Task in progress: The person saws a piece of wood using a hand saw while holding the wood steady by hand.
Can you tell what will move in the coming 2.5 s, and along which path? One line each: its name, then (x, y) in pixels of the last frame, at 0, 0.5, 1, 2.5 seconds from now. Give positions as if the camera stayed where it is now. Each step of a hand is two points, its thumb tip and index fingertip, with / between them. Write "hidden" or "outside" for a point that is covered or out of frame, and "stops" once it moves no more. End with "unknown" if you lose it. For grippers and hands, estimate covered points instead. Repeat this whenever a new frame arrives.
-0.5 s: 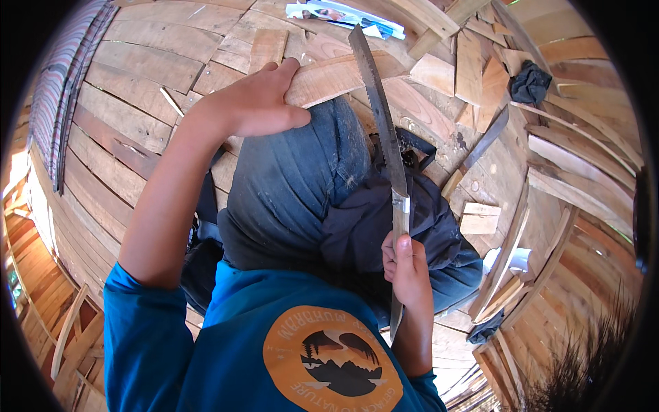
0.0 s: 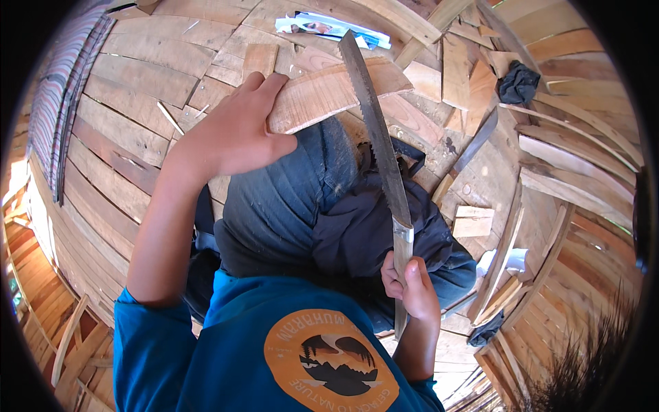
hand saw: (392, 185) (413, 194) (435, 207) (411, 168)
short wooden plank: (321, 94) (357, 100) (387, 116) (316, 147)
left hand: (278, 139)/(281, 81) (316, 148)/(311, 78) (329, 179)/(324, 80) (271, 167)/(271, 152)
right hand: (414, 261)/(395, 281) (416, 291)/(405, 291) (438, 307)/(413, 302) (392, 266)/(400, 253)

